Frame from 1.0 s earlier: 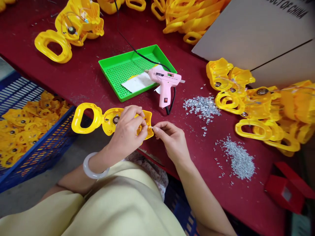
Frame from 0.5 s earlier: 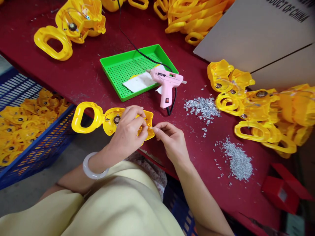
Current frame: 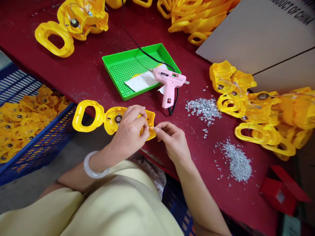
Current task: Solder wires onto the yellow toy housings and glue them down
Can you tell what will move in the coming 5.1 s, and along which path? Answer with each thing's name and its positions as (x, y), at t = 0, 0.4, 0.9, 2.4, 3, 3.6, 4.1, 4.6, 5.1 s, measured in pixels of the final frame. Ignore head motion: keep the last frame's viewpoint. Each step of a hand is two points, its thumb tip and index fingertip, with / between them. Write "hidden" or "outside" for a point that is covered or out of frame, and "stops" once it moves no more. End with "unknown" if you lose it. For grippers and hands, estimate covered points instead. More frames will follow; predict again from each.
yellow toy housing with loop handle: (116, 120) (116, 120) (117, 120) (116, 115) (122, 119) (119, 119) stops
left hand: (146, 123)/(147, 129) (147, 123)/(147, 129) (146, 131)/(151, 132) (142, 128)/(148, 123) (138, 116)/(142, 118) (123, 132)/(122, 107) (129, 138)/(132, 115) (125, 135)/(132, 115) (120, 133)/(124, 109)
right hand: (153, 129)/(155, 131) (153, 128)/(156, 128) (154, 128)/(157, 122) (152, 131)/(150, 121) (151, 131)/(150, 122) (154, 128)/(150, 121) (152, 129)/(150, 121) (155, 126)/(151, 120) (159, 124)/(156, 120)

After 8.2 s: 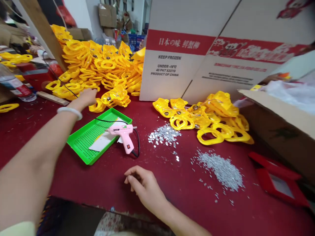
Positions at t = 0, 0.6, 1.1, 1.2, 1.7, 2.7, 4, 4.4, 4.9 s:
yellow toy housing with loop handle: (168, 112) (168, 112) (170, 110) (174, 106) (150, 195) (149, 202) (147, 204) stops
left hand: (102, 96)/(99, 90) (123, 179)/(125, 171) (123, 180)/(126, 174) (123, 179)/(126, 173) (151, 212)/(161, 206) (141, 196)/(149, 188) (144, 209)/(145, 207) (137, 209)/(144, 198) (138, 213)/(143, 207)
right hand: (129, 177)/(125, 178) (171, 124)/(170, 121) (183, 116)/(184, 115) (189, 116)/(189, 115) (179, 188)/(177, 183) (146, 208)/(145, 194) (155, 208)/(152, 206) (152, 205)/(149, 203) (151, 204)/(149, 204)

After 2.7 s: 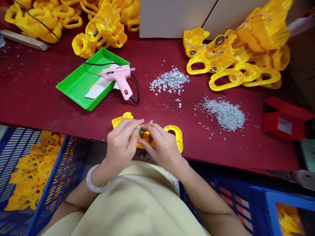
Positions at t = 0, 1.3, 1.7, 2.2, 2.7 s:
left hand: (136, 128)/(144, 123) (139, 139)/(141, 138) (133, 139)/(138, 129) (134, 141)/(137, 136) (142, 148)/(144, 140)
right hand: (141, 138)/(141, 129) (150, 139)/(147, 138) (148, 138)/(145, 137) (147, 137)/(145, 138) (149, 140)/(144, 136)

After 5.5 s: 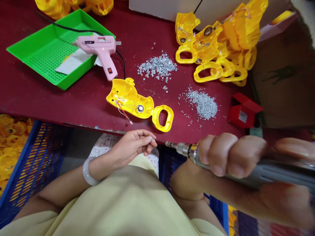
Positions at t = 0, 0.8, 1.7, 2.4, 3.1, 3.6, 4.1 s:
yellow toy housing with loop handle: (138, 106) (138, 106) (140, 107) (140, 107) (151, 113) stops
gray electric screwdriver: hidden (231, 160) (202, 85) (200, 69) outside hidden hidden
left hand: (155, 138)/(153, 139) (149, 139)/(151, 131) (138, 115)/(148, 93) (138, 115)/(146, 98) (142, 79)/(143, 80) (150, 81)/(152, 82) (153, 145)/(150, 147)

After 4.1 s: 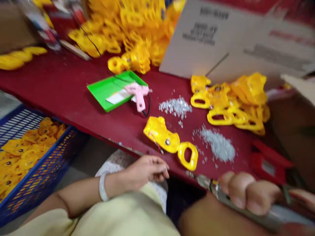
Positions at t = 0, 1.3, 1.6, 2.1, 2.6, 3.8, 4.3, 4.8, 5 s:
gray electric screwdriver: hidden (254, 195) (249, 167) (236, 159) (227, 154) (286, 215) stops
left hand: (171, 169)/(166, 172) (170, 173)/(171, 175) (168, 147)/(180, 135) (166, 145)/(177, 136) (165, 144)/(177, 136) (155, 144)/(153, 150) (153, 140)/(148, 136) (156, 126)/(154, 126) (159, 126)/(157, 129)

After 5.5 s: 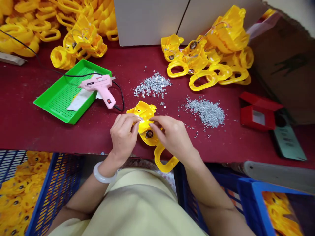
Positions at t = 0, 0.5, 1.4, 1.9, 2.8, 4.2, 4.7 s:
left hand: (137, 121)/(140, 123) (139, 122)/(139, 122) (135, 122)/(135, 124) (135, 120)/(135, 116) (133, 121)/(134, 122) (135, 120)/(137, 122) (141, 124)/(141, 125)
right hand: (151, 125)/(149, 122) (146, 118)/(142, 119) (143, 117)/(142, 117) (140, 118)/(138, 119) (141, 119)/(140, 120) (144, 117)/(140, 115) (144, 117)/(141, 114)

